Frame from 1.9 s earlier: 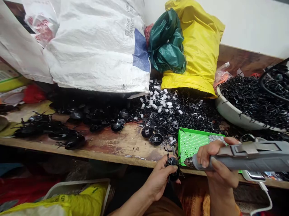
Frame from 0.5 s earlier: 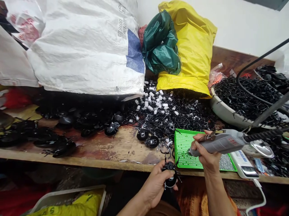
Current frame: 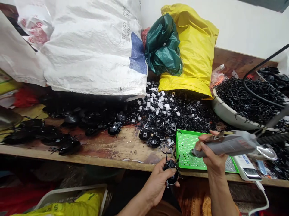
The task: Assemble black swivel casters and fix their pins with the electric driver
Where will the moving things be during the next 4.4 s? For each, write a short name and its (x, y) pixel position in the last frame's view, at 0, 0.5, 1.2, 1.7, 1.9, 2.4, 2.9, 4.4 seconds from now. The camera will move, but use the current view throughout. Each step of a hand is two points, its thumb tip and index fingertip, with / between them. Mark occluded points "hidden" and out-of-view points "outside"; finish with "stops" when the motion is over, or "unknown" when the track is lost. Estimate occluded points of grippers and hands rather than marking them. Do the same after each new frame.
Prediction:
gray electric screwdriver: (226, 145) (232, 158) (239, 163) (216, 144) (215, 145) (239, 154) (234, 166) (211, 143)
black plastic swivel caster: (170, 172) (171, 172) (172, 177) (166, 164) (167, 164) (167, 165) (168, 166) hidden
left hand: (176, 170)/(175, 163) (180, 173)/(177, 167) (177, 183)/(178, 172) (172, 162)/(171, 155) (172, 161)/(171, 155) (172, 160)/(172, 156) (174, 162)/(173, 157) (66, 194)/(70, 178)
right hand: (204, 145)/(214, 134) (204, 162)/(215, 143) (210, 170)/(218, 154) (196, 144)/(205, 135) (195, 144)/(204, 136) (211, 154)/(221, 141) (201, 168)/(212, 150) (194, 146)/(200, 134)

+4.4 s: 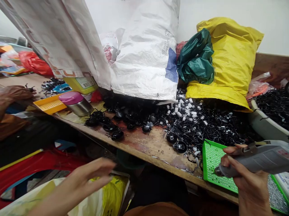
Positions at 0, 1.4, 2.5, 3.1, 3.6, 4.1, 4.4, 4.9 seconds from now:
gray electric screwdriver: (255, 160) (263, 164) outside outside (271, 169) (265, 169) (267, 170) outside
black plastic swivel caster: (147, 127) (149, 134) (196, 177) (202, 187) (199, 182) (196, 178) (196, 177) (199, 180)
left hand: (124, 167)/(124, 157) (152, 133)/(150, 129) (204, 178)/(203, 171) (207, 194)/(208, 185) (205, 186)/(204, 176) (203, 179)/(201, 171) (203, 177)/(201, 170) (208, 183)/(205, 175)
right hand: (231, 158)/(238, 147) (236, 157)/(248, 150) (255, 178)/(269, 165) (266, 214)/(274, 197) (241, 162)/(256, 155) (235, 162)/(249, 155) (238, 163)/(251, 155) (263, 185)/(276, 169)

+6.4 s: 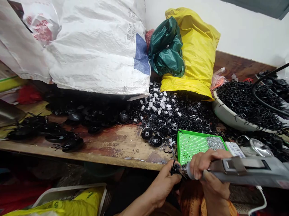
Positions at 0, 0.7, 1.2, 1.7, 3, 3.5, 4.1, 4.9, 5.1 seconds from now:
gray electric screwdriver: (239, 171) (217, 142) (232, 146) (232, 159) (207, 156) (213, 157) (215, 140) (214, 143) (219, 144)
black plastic swivel caster: (177, 173) (168, 163) (169, 161) (169, 163) hidden hidden hidden hidden hidden
black plastic swivel caster: (72, 145) (72, 145) (72, 145) (72, 145) (72, 145) (88, 145) (106, 145) (165, 166) (165, 167)
left hand: (182, 179)/(181, 171) (173, 160)/(173, 153) (173, 157)/(172, 153) (175, 159)/(174, 155) outside unknown
right hand: (205, 172)/(219, 159) (198, 142)/(208, 133) (208, 145)/(217, 135) (205, 161)/(213, 146) (200, 158)/(200, 144) (202, 161)/(205, 147) (196, 141)/(206, 132) (195, 143)/(205, 134) (199, 143)/(209, 134)

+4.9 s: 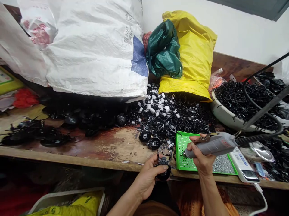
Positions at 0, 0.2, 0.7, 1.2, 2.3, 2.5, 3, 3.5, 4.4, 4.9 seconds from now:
gray electric screwdriver: (212, 145) (217, 147) (229, 160) (230, 159) (231, 159) (231, 159) (234, 156) (234, 166) (239, 187) (214, 144)
black plastic swivel caster: (163, 169) (164, 170) (166, 171) (167, 171) (172, 177) (172, 178) (172, 179) (168, 177) (175, 189) (174, 184)
left hand: (169, 166)/(166, 159) (169, 168)/(169, 160) (174, 171)/(173, 164) (175, 169)/(174, 163) (172, 185)/(183, 168) (171, 185)/(183, 168) (173, 188)/(182, 172) (175, 174)/(174, 168) (181, 191)/(180, 183) (181, 187)/(180, 177)
right hand: (193, 145)/(202, 136) (197, 145)/(207, 136) (206, 161)/(215, 146) (203, 159)/(211, 145) (203, 160)/(214, 145) (205, 160)/(215, 145) (209, 158)/(218, 142) (205, 169)/(215, 152) (223, 215)/(224, 198) (195, 145)/(201, 135)

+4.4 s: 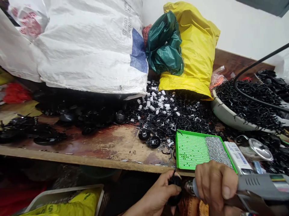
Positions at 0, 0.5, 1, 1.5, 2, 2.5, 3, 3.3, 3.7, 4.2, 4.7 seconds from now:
gray electric screwdriver: (246, 191) (216, 144) (237, 153) (241, 169) (243, 174) (241, 176) (241, 177) (241, 174) (239, 175) (241, 172) (241, 179)
black plastic swivel caster: (175, 188) (174, 183) (173, 179) (174, 180) (174, 180) (174, 180) (175, 178) stops
left hand: (181, 191)/(181, 183) (181, 187)/(180, 177) (182, 179)/(178, 174) (184, 179)/(180, 173) (184, 180)/(182, 173) (184, 181)/(182, 175) (184, 180)/(183, 173) (182, 180)/(182, 173) (178, 181)/(181, 174) (181, 180)/(181, 173) (185, 178)/(185, 172)
right hand: outside/(229, 202) (196, 145)/(203, 134) (213, 152)/(222, 140) (213, 173)/(221, 153) (209, 177)/(218, 157) (208, 180)/(217, 160) (212, 183)/(222, 161) (205, 177)/(218, 158) (202, 176)/(215, 157) (209, 172)/(220, 154) (204, 175)/(221, 162)

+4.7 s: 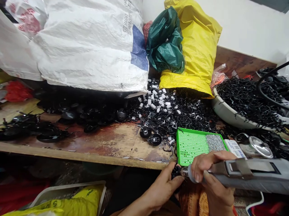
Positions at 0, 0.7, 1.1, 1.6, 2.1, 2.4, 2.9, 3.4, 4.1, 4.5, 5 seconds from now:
gray electric screwdriver: (242, 174) (216, 143) (214, 144) (243, 155) (238, 163) (235, 168) (239, 164) (238, 164) (239, 164) (238, 179) (229, 176)
black plastic swivel caster: (177, 174) (165, 162) (165, 162) (167, 162) (168, 163) (169, 163) (169, 162) (170, 164) (170, 164) (172, 165) (172, 177)
left hand: (186, 174)/(186, 168) (171, 157)/(171, 150) (171, 157)/(170, 151) (171, 157)/(171, 152) (173, 159)/(173, 152) (175, 160)/(174, 153) (176, 158)/(174, 152) (176, 159)/(175, 157) (176, 157)/(176, 155) (180, 163)/(179, 160) (182, 173)/(181, 170)
right hand: (205, 170)/(223, 157) (197, 143)/(206, 133) (195, 144)/(204, 134) (216, 154)/(226, 140) (205, 164)/(216, 147) (201, 168)/(212, 150) (206, 165)/(219, 148) (209, 164)/(221, 147) (208, 166)/(219, 147) (196, 182)/(207, 166) (206, 208)/(199, 182)

